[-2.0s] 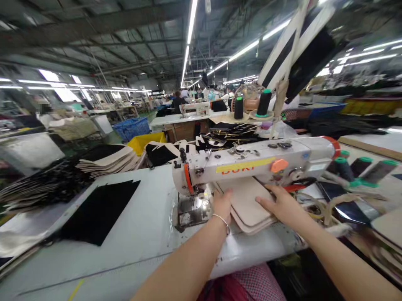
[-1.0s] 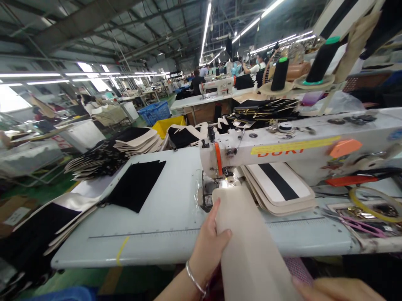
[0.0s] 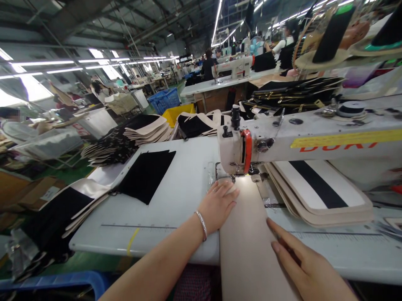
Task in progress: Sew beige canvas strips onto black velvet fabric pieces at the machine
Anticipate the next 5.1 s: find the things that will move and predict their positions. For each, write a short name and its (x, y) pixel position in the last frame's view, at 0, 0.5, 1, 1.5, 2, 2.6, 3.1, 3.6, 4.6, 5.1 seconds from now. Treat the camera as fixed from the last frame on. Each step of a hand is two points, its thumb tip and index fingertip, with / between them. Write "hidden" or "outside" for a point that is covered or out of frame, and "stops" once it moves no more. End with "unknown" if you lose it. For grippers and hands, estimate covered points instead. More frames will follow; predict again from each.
beige canvas panel: (250, 241) (247, 238) (249, 232) (249, 240) (250, 242) (257, 246) (259, 242) (262, 242) (256, 236) (259, 237)
black velvet piece with zipper: (147, 175) (147, 175) (145, 175) (155, 222) (174, 239) (217, 244) (222, 237) (223, 233) (221, 242) (218, 241)
black velvet piece with zipper: hidden hidden hidden (170, 176) (170, 176) (170, 176) (170, 176) (170, 176) (147, 181) (142, 185)
left hand: (235, 204)/(243, 193) (219, 195)/(227, 186) (154, 184)/(153, 181) (175, 193)/(180, 190) (184, 182)/(179, 183) (230, 190)/(229, 189) (228, 184)/(228, 184) (234, 196)/(238, 193) (164, 192)/(167, 183) outside/(247, 296)
right hand: (277, 246)/(270, 220) (274, 241)/(265, 223) (244, 207)/(237, 192) (243, 206)/(236, 192) (244, 204)/(236, 192) (245, 203)/(239, 189) (240, 207)/(237, 188) (240, 207)/(237, 190) (262, 286)/(248, 254) outside/(259, 290)

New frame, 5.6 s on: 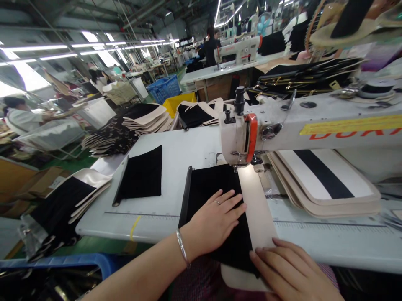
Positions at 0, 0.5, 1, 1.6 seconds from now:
beige canvas panel: (256, 219) (250, 192) (246, 175) (243, 171)
black velvet piece with zipper: (217, 213) (212, 184) (211, 167) (211, 152)
left hand: (240, 224)/(249, 210) (236, 235)/(246, 231) (233, 204)/(241, 201) (229, 179)/(236, 179)

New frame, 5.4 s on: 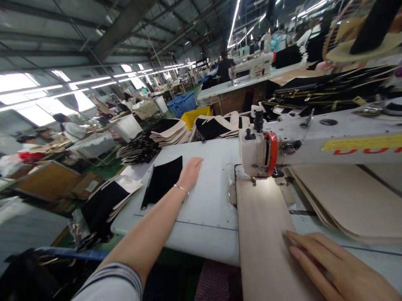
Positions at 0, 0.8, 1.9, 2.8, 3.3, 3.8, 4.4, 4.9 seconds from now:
beige canvas panel with striped face: (270, 238) (271, 246) (283, 252) (281, 240) (281, 241) (274, 215) (268, 194) (264, 185)
black velvet piece with zipper: (163, 181) (215, 241) (241, 247) (236, 232) (236, 232) (234, 210) (232, 185) (228, 166)
left hand: (202, 166)/(205, 163) (238, 190)/(240, 188) (252, 197)/(257, 192) outside/(279, 291) (261, 258)/(274, 238) (267, 269)/(272, 253) (251, 224)/(259, 226) (246, 196)/(255, 198)
right hand: (292, 254)/(278, 235) (264, 208)/(256, 195) (263, 208)/(257, 193) outside/(280, 281) unknown

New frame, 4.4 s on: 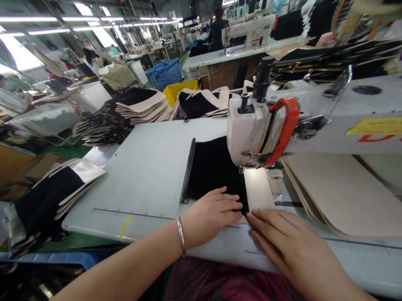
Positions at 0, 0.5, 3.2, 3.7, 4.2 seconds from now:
beige canvas panel with striped face: (256, 186) (252, 174) hidden hidden hidden
beige canvas panel: (349, 191) (349, 191) (364, 195) (272, 272) (255, 251)
black velvet piece with zipper: (215, 174) (211, 151) hidden hidden hidden
left hand: (234, 220)/(242, 220) (230, 187)/(240, 188) (190, 208)/(195, 195) (250, 229)/(262, 212) (240, 194)/(246, 189)
right hand: (259, 236)/(248, 219) (251, 204)/(245, 191) (379, 235)/(356, 195) unknown

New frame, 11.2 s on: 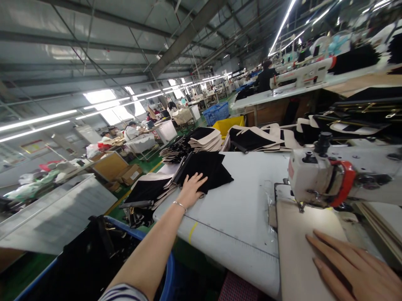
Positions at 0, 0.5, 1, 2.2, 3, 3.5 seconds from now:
beige canvas panel: hidden (323, 281) (333, 292) outside (343, 288) (345, 288)
black velvet piece with zipper: (201, 170) (237, 219) (268, 270) (285, 276) (278, 257) (279, 259)
left hand: (201, 192)/(208, 179) (243, 228)/(244, 219) (266, 206)/(268, 202) (302, 229)/(308, 223) outside outside

